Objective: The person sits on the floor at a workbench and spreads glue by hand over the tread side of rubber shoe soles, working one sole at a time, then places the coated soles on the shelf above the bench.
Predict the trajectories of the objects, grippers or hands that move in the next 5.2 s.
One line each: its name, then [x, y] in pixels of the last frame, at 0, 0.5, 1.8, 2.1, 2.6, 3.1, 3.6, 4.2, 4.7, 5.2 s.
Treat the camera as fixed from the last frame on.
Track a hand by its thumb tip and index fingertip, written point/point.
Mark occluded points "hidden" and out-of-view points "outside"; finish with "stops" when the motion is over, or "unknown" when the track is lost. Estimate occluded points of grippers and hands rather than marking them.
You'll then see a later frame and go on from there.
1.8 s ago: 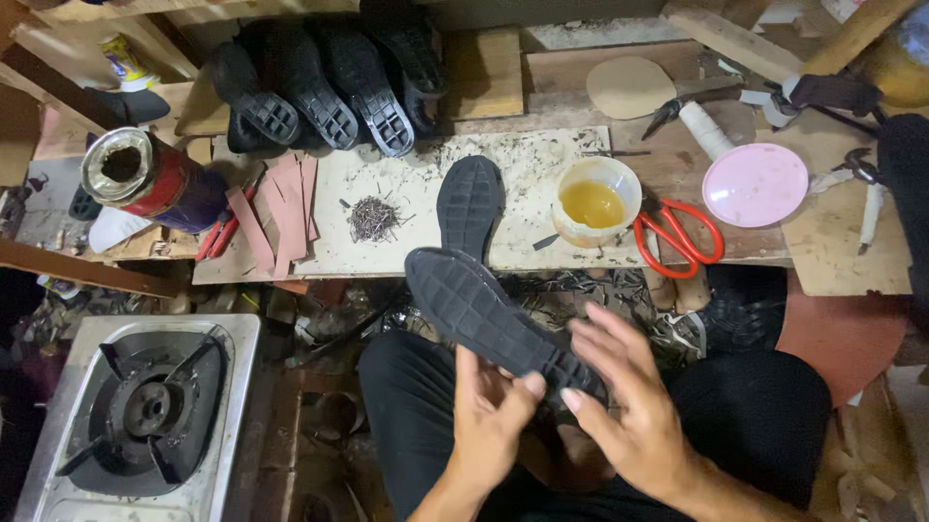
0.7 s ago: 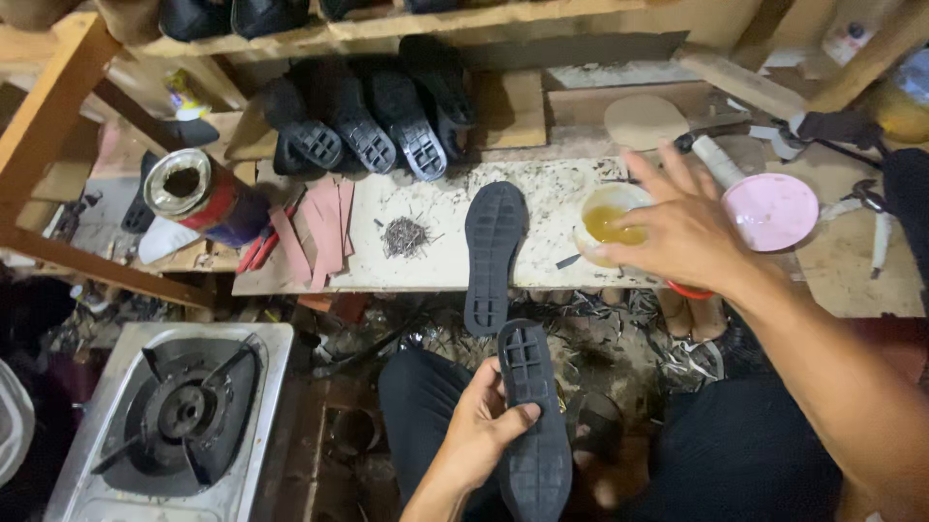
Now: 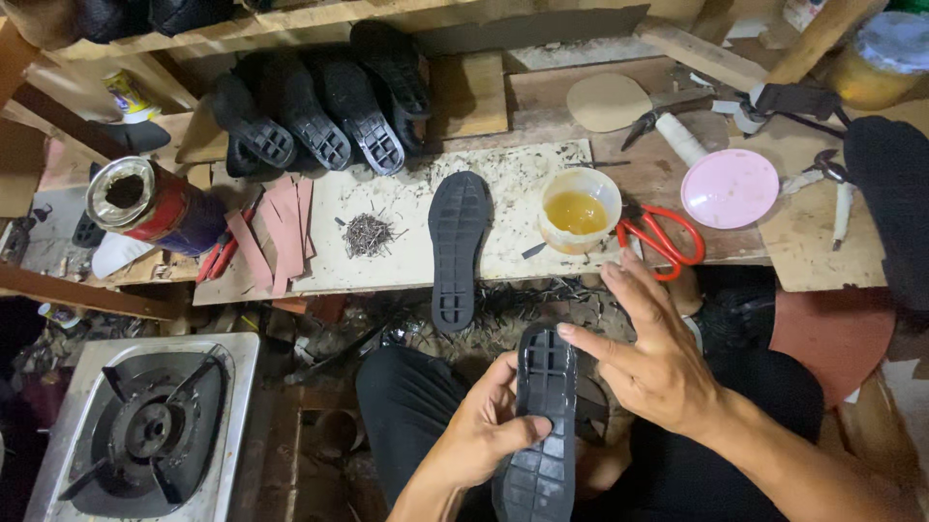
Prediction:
black rubber shoe sole: [543, 423] [524, 379] [510, 351] [510, 343] [482, 328] [504, 423] [496, 427] [522, 411] [524, 427] [508, 416]
left hand: [548, 429]/[550, 360] [525, 370]/[520, 334] [530, 395]/[507, 316] [534, 382]/[502, 306] [520, 358]/[478, 306] [459, 392]/[533, 379] [414, 412]/[495, 367] [421, 388]/[525, 341] [430, 400]/[528, 358] [433, 386]/[500, 360]
right hand: [605, 351]/[567, 333] [575, 422]/[560, 383] [592, 380]/[565, 374] [600, 380]/[568, 373] [587, 405]/[558, 401] [569, 382]/[534, 323] [561, 252]/[582, 218] [558, 427]/[537, 387] [552, 416]/[538, 381] [586, 262]/[599, 230]

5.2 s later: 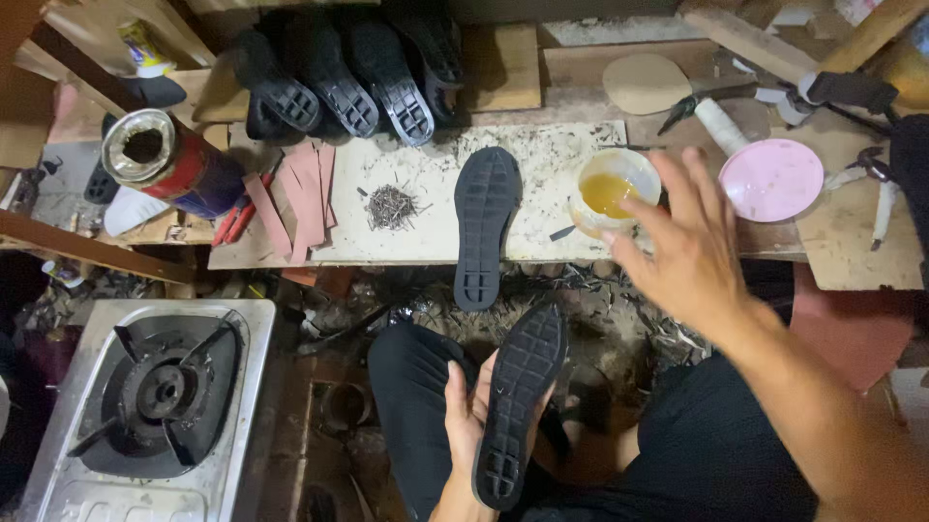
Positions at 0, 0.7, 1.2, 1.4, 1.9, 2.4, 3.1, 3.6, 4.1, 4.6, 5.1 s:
black rubber shoe sole: [520, 399] [540, 400] [549, 363] [546, 357] [547, 341] [544, 338] [508, 306] [564, 53] [493, 68] [495, 81] [495, 81]
black rubber shoe sole: [483, 225] [483, 225] [483, 225] [483, 225] [483, 225] [483, 225] [483, 225] [483, 225] [483, 225] [483, 225] [465, 343]
left hand: [446, 364]/[514, 343] [430, 385]/[539, 344] [434, 359]/[538, 313] [429, 346]/[535, 298] [438, 334]/[533, 283] [428, 335]/[525, 282] [413, 374]/[466, 297] [449, 370]/[491, 349] [461, 354]/[501, 339] [469, 354]/[506, 344] [463, 344]/[499, 343]
right hand: [612, 248]/[627, 217] [585, 348]/[563, 317] [543, 464]/[516, 424] [567, 412]/[541, 371] [548, 460]/[524, 414] [560, 427]/[547, 373] [578, 400]/[583, 308] [560, 81]/outside [469, 107]/[493, 35] [488, 326]/[471, 266] [536, 373]/[530, 347]

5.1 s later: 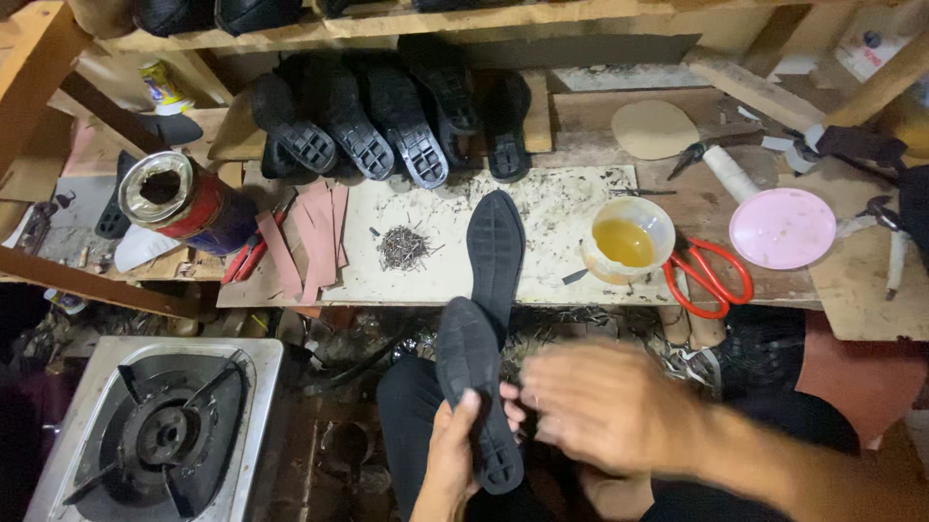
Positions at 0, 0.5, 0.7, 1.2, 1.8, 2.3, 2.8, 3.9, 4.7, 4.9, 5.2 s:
black rubber shoe sole: [478, 391] [503, 433] [511, 441] [560, 460] [560, 454] [570, 422] [570, 424] [531, 372] [562, 425] [551, 446] [531, 446]
left hand: [472, 387]/[508, 385] [494, 432]/[509, 413] [499, 423]/[510, 400] [545, 442]/[564, 402] [539, 421]/[546, 390] [556, 446]/[563, 395] [549, 454]/[566, 402] [542, 401]/[518, 343] [560, 454]/[569, 418] [547, 444]/[551, 411] [531, 443]/[535, 404]
right hand: [551, 424]/[545, 398] [605, 290]/[620, 247] [643, 288]/[670, 283] [618, 424]/[584, 413] [616, 469]/[591, 464] [619, 451]/[595, 421] [615, 451]/[580, 432] [600, 462]/[577, 446] [602, 318]/[599, 267] [583, 296]/[594, 221] [624, 264]/[651, 261]

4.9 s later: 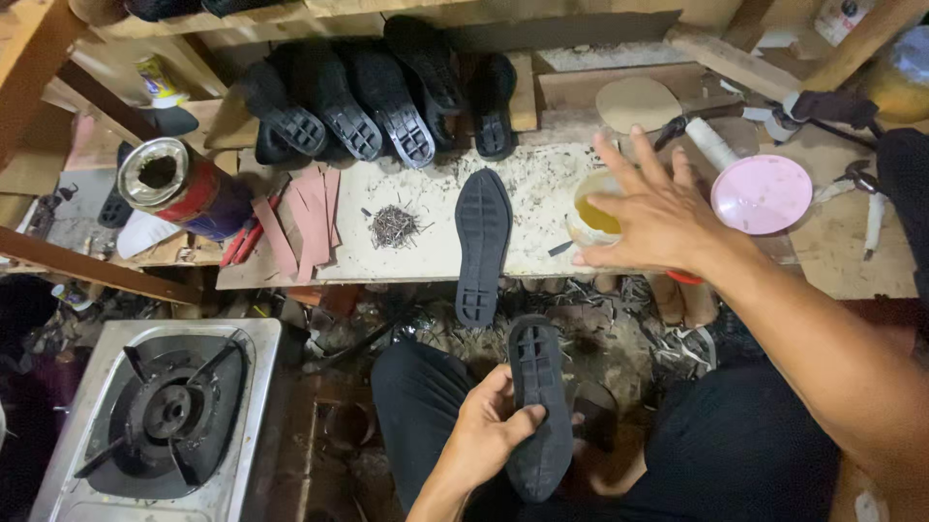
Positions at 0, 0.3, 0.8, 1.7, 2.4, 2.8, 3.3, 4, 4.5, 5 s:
black rubber shoe sole: [539, 406] [522, 407] [557, 418] [534, 382] [513, 365] [497, 343] [488, 344] [531, 441] [516, 430] [546, 421]
left hand: [540, 412]/[543, 381] [524, 412]/[527, 374] [556, 430]/[570, 381] [547, 424]/[535, 346] [535, 409]/[516, 332] [529, 387]/[505, 321] [524, 371]/[479, 315] [440, 414]/[523, 377] [420, 410]/[501, 358] [445, 386]/[542, 342]
right hand: [571, 268]/[581, 196] [610, 236]/[637, 234] [619, 355]/[585, 333] [612, 396]/[582, 388] [595, 401]/[559, 402] [592, 410]/[557, 408] [586, 402]/[569, 377] [573, 270]/[573, 222] [615, 251]/[642, 268] [582, 424]/[557, 397]

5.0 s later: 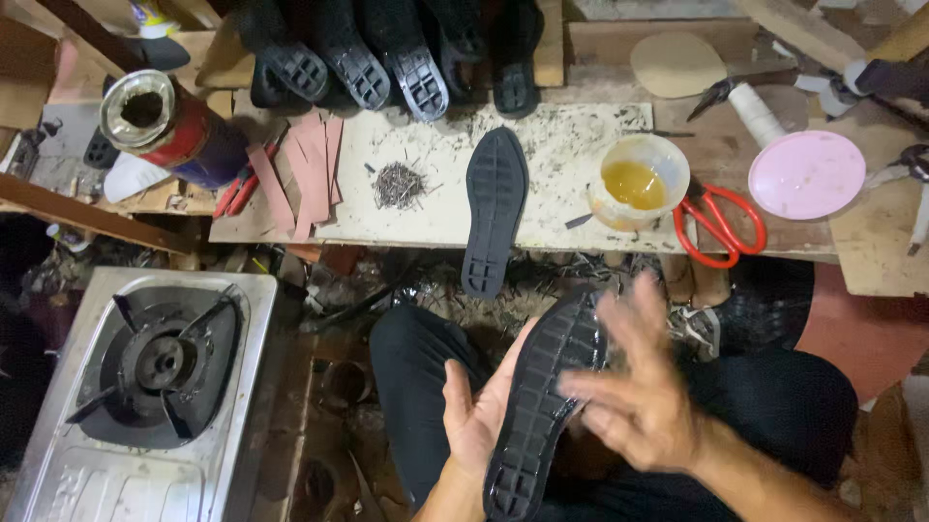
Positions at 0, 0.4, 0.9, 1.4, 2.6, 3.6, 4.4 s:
black rubber shoe sole: [546, 399] [545, 394] [532, 355] [544, 386] [522, 333] [604, 57] [569, 52]
left hand: [444, 356]/[547, 317] [450, 345]/[548, 308] [434, 312]/[522, 269] [436, 346]/[549, 298] [416, 338]/[500, 285] [466, 346]/[509, 336] [499, 338]/[526, 327]
right hand: [584, 406]/[559, 376] [567, 422]/[545, 384] [546, 470]/[526, 413] [580, 359]/[569, 314] [545, 468]/[520, 406] [595, 75]/outside [485, 238]/[485, 188]

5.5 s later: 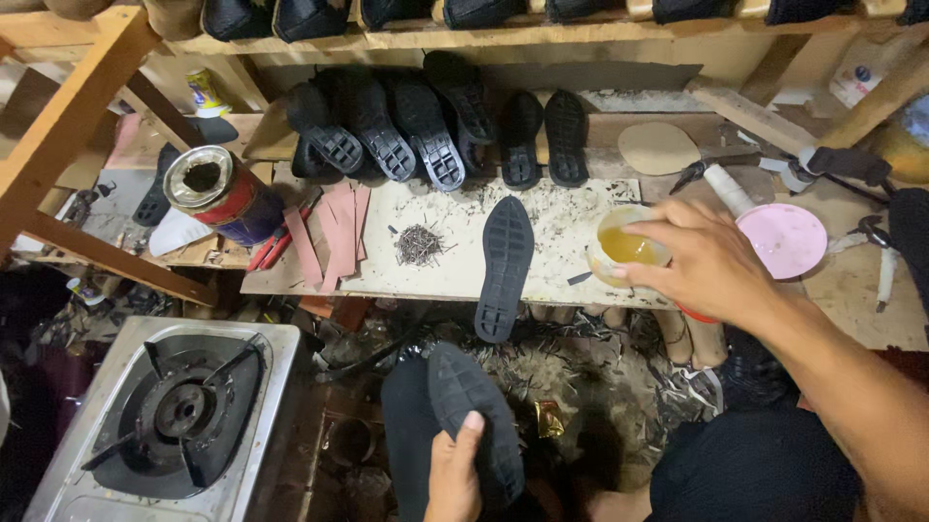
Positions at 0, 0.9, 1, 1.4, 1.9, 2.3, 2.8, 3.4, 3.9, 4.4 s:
black rubber shoe sole: [476, 423] [543, 443] [550, 452] [544, 427] [538, 391] [519, 399] [540, 400] [516, 359] [513, 367] [572, 453]
left hand: [471, 417]/[494, 412] [536, 421]/[555, 402] [547, 435]/[564, 418] [534, 408]/[549, 392] [551, 414]/[553, 389] [521, 409]/[531, 389] [549, 439]/[551, 386] [540, 400]/[539, 354] [565, 436]/[546, 378] [569, 466]/[574, 403]
right hand: [623, 279]/[629, 238] [600, 436]/[568, 403] [613, 402]/[577, 377] [610, 441]/[575, 433] [584, 448]/[572, 394] [598, 285]/[611, 244] [611, 406]/[586, 378] [604, 432]/[575, 415] [592, 415]/[598, 345] [591, 397]/[568, 339]

